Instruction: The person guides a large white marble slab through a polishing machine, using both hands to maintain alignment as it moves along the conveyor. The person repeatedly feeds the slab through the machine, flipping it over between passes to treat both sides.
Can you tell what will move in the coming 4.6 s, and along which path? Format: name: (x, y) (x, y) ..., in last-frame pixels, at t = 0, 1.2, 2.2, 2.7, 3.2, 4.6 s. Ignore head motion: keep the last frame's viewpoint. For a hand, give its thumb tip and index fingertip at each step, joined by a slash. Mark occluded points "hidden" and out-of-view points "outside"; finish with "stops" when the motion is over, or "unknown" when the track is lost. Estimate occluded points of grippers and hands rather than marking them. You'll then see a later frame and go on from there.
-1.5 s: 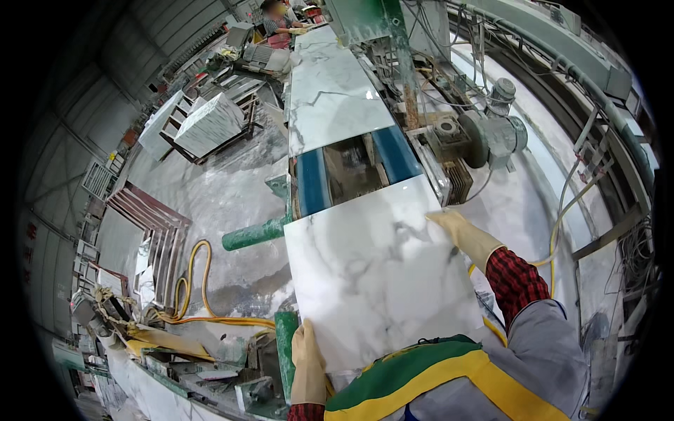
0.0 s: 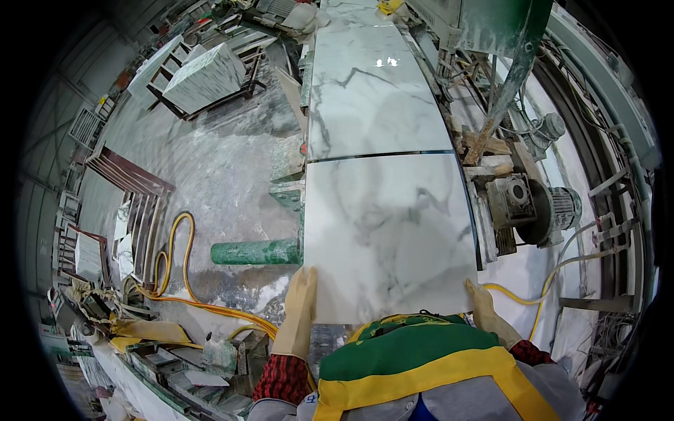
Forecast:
white marble slab with soft grey veins: (388, 238) (392, 218) (389, 191) (390, 202) (384, 226) (368, 261)
left hand: (313, 270)/(304, 268) (317, 260)/(302, 265) (354, 236)/(347, 214) (318, 282)/(316, 265) (318, 279)/(318, 267) outside
right hand: (467, 279)/(460, 284) (465, 284)/(467, 277) (414, 213)/(418, 186) (336, 289)/(324, 271) (419, 275)/(410, 261) (411, 362)/(405, 358)

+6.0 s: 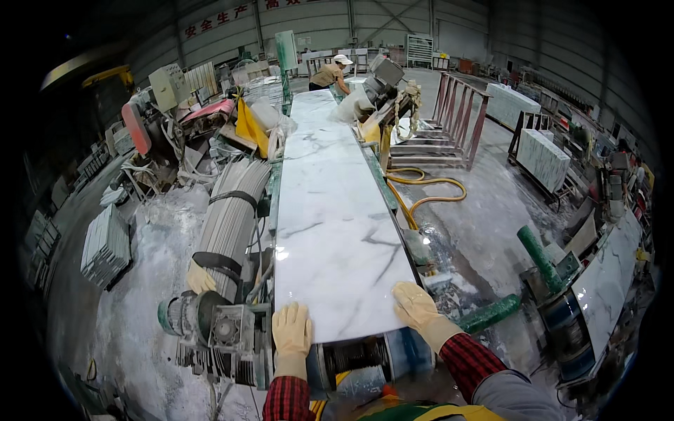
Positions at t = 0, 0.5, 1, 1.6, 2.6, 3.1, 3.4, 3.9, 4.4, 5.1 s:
white marble slab with dark zigzag vein: (342, 274) (345, 275) (345, 277) (344, 281) (344, 286) (345, 289) (345, 291) (350, 292) (348, 293) (347, 298)
left hand: (309, 321)/(304, 305) (308, 328)/(304, 313) (309, 331)/(304, 316) (309, 335)/(305, 319) (308, 340)/(305, 326) (309, 343)/(306, 330) (309, 343)/(303, 325) (310, 324)/(303, 307) (309, 323)/(302, 305) (308, 317)/(302, 300)
right hand: (397, 305)/(396, 292) (389, 292)/(387, 275) (390, 292)/(389, 278) (392, 293)/(391, 280) (394, 298)/(393, 285) (395, 300)/(394, 288) stops

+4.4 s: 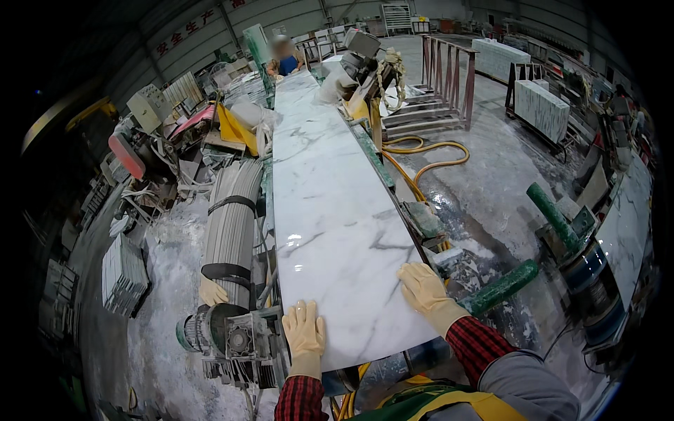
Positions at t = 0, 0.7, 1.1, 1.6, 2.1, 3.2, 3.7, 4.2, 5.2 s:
white marble slab with dark zigzag vein: (353, 286) (352, 291) (353, 291) (353, 292) (353, 299) (353, 304) (358, 308) (361, 315) (375, 322)
left hand: (320, 320)/(311, 303) (318, 314)/(310, 298) (315, 310)/(307, 295) (314, 310)/(306, 295) (314, 311)/(305, 296) (313, 311)/(305, 296) (313, 311)/(305, 296) (312, 316)/(303, 301) (307, 306)/(301, 294)
right hand: (405, 287)/(402, 275) (405, 288)/(402, 275) (405, 288)/(401, 275) (401, 284)/(398, 269) (399, 282)/(397, 267) (400, 284)/(398, 268) (398, 277)/(396, 263) (393, 262)/(391, 244) (435, 354)/(438, 340)

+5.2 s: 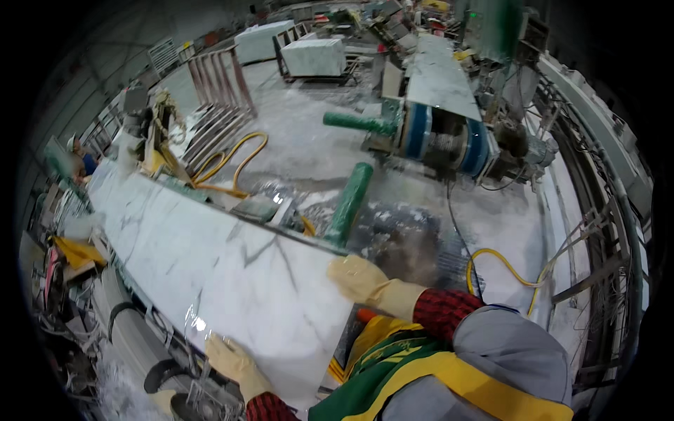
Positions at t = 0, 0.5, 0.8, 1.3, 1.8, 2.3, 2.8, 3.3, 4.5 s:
white marble slab with dark zigzag vein: (276, 305) (277, 317) (278, 316) (279, 307) (277, 310) (275, 303) (312, 278) (417, 165) (442, 156)
left hand: (226, 342)/(214, 337) (230, 340)/(216, 335) (233, 341)/(219, 336) (235, 347)/(219, 342) (245, 325)/(230, 309) (200, 304)/(195, 314) (222, 347)/(219, 350) (327, 201)/(333, 224) (395, 144)/(392, 149)
right hand: (342, 285)/(332, 273) (359, 290)/(348, 277) (365, 294)/(352, 277) (358, 312)/(366, 315) (359, 318)/(381, 322) (348, 324)/(349, 328) (393, 273)/(381, 270) (471, 157)/(466, 155) (489, 181)/(485, 188)

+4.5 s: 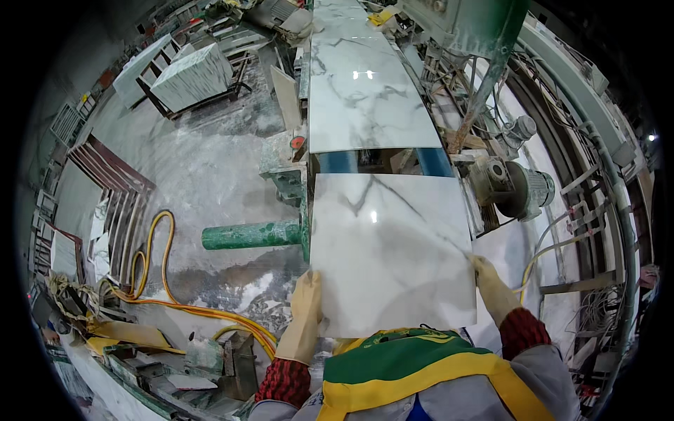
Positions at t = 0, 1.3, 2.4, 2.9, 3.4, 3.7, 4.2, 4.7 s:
white marble slab with dark zigzag vein: (392, 250) (384, 220) (391, 196) (388, 181) (377, 186) (386, 182) (386, 177) (384, 166)
left hand: (315, 277)/(313, 272) (311, 242)/(310, 245) (347, 224)/(343, 201) (345, 196)/(338, 180) (332, 218)/(331, 198) (335, 244)/(335, 222) (372, 255)/(379, 236) (296, 255)/(298, 241)
right hand: (465, 256)/(458, 259) (454, 259)/(460, 257) (437, 243)/(448, 222) (405, 209)/(412, 186) (361, 272)/(354, 253) (383, 263)/(373, 246) (438, 242)/(436, 224) (420, 235)/(416, 222)

